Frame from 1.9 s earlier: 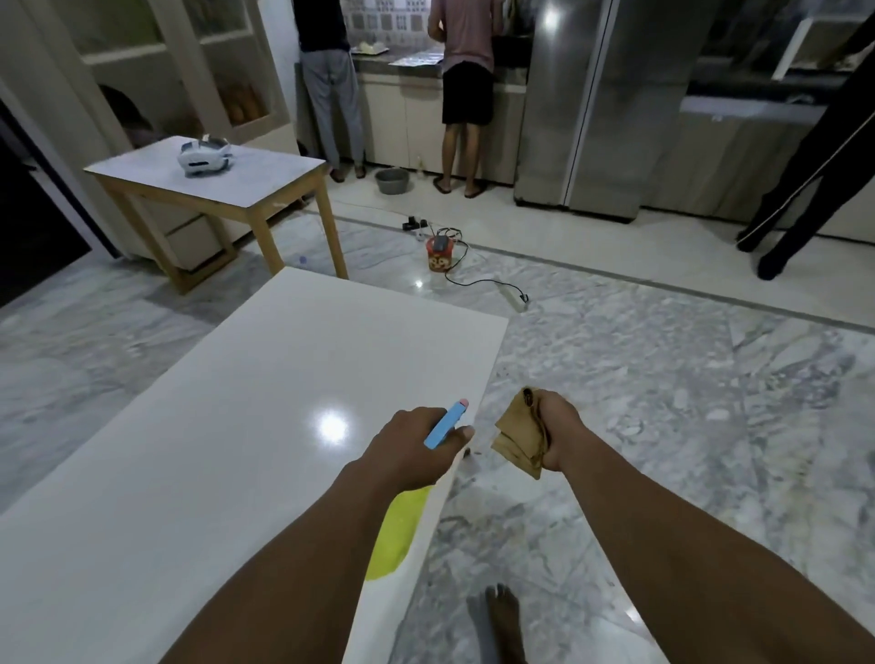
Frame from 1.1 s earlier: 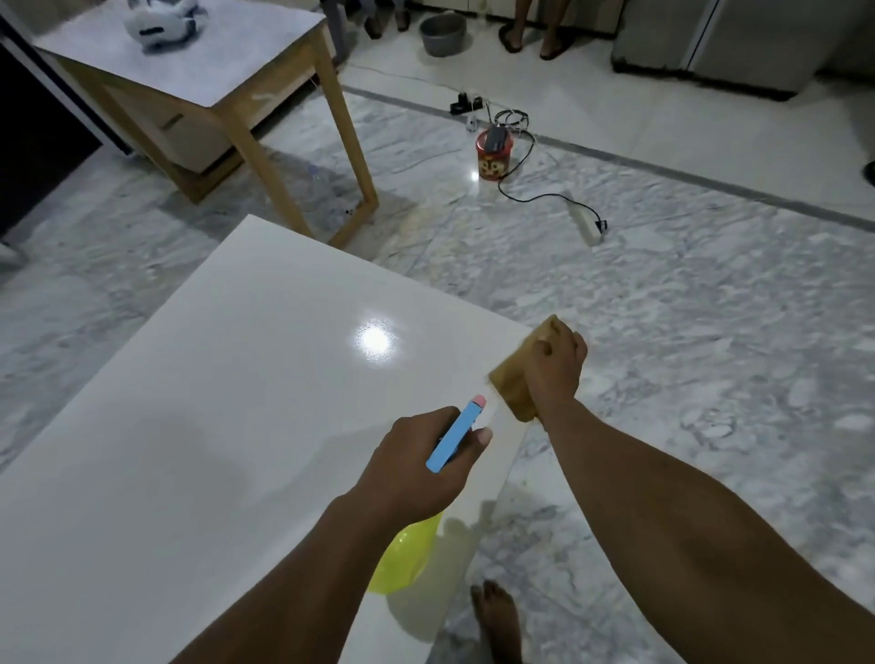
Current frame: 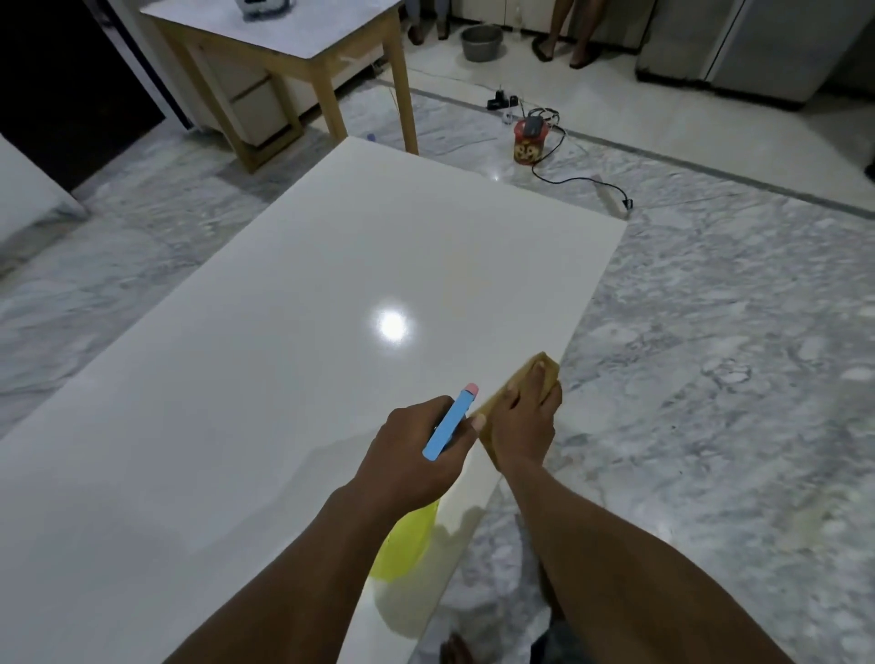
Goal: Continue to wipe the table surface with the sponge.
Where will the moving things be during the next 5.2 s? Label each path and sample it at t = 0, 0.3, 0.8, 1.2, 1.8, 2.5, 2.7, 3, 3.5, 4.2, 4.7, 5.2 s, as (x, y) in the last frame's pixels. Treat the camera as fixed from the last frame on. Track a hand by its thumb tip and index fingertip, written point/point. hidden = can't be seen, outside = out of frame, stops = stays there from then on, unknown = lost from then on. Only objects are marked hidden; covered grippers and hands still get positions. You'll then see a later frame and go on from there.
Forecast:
yellow spray bottle with blue trigger: (416, 518) (336, 643) outside outside hidden hidden hidden hidden hidden outside outside hidden
folded brown cleaning cloth: (509, 400) (463, 482) outside outside outside outside outside outside outside outside outside outside
left hand: (478, 417)/(453, 440) (406, 518)/(385, 542) outside outside unknown
right hand: (515, 389)/(540, 368) (471, 473)/(500, 447) outside/(399, 636) outside outside outside outside outside unknown

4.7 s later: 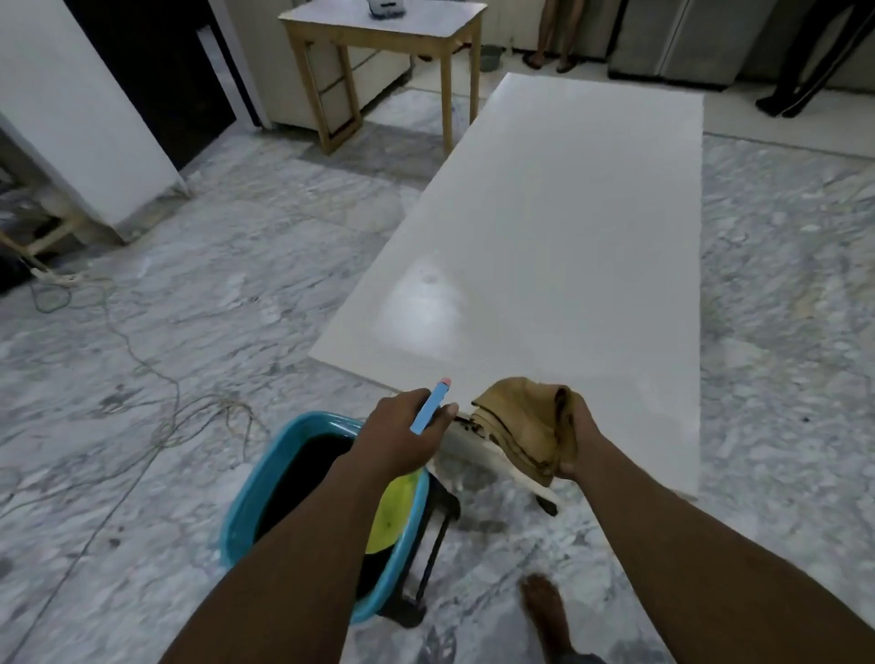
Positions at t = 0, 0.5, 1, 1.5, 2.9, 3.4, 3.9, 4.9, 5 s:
yellow spray bottle with blue trigger: (398, 493) (260, 483) (124, 420) (7, 336) (295, 152) (360, 184) (425, 213) (388, 226) (371, 218)
folded brown cleaning cloth: (524, 426) (428, 434) (304, 359) (129, 306) (368, 187) (372, 259) (497, 306) (404, 349) (385, 339)
left hand: (453, 403)/(432, 426) (340, 403)/(322, 421) (204, 341)/(165, 364) (70, 273)/(57, 293) (342, 135)/(327, 141) (401, 184)/(390, 181) (469, 210)/(468, 223) (425, 232)/(423, 236) (406, 224)/(403, 227)
right hand: (538, 394)/(511, 406) (464, 388)/(419, 400) (323, 314)/(305, 327) (161, 275)/(129, 278) (372, 178)/(383, 184) (376, 254)/(391, 259) (479, 313)/(486, 315) (370, 353)/(403, 345) (352, 341)/(386, 336)

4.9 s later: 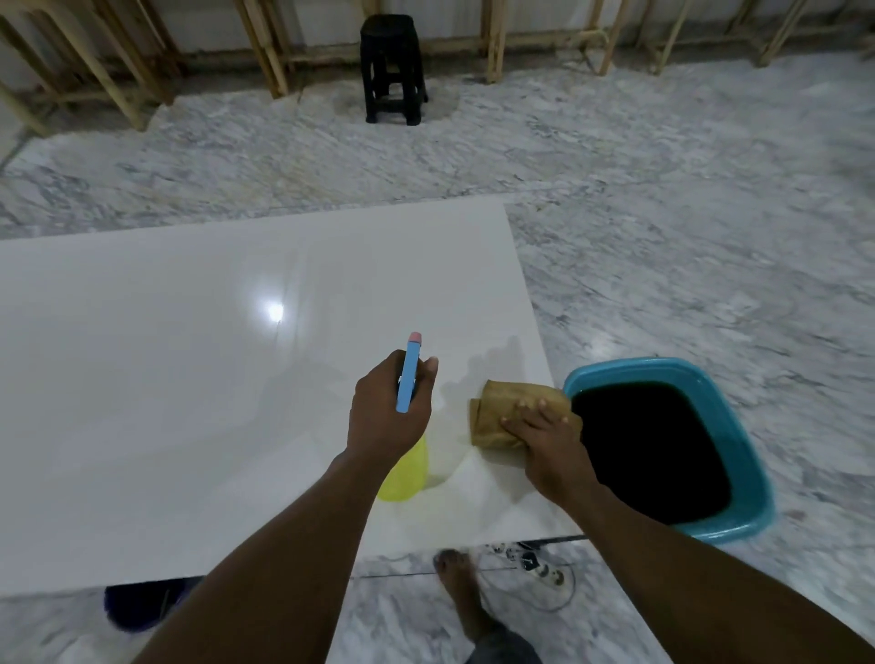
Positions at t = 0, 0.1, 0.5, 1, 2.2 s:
yellow spray bottle with blue trigger: (407, 459) (401, 499) (387, 598) (400, 516) (397, 487)
folded brown cleaning cloth: (511, 411) (514, 439) (512, 513) (496, 449) (466, 452)
left hand: (434, 358)/(418, 383) (428, 391)/(413, 419) (419, 475)/(401, 501) (414, 410)/(396, 420) (412, 438)/(373, 414)
right hand: (538, 449)/(504, 419) (540, 480)/(505, 446) (544, 543)/(519, 521) (512, 438)/(502, 415) (477, 514)/(476, 472)

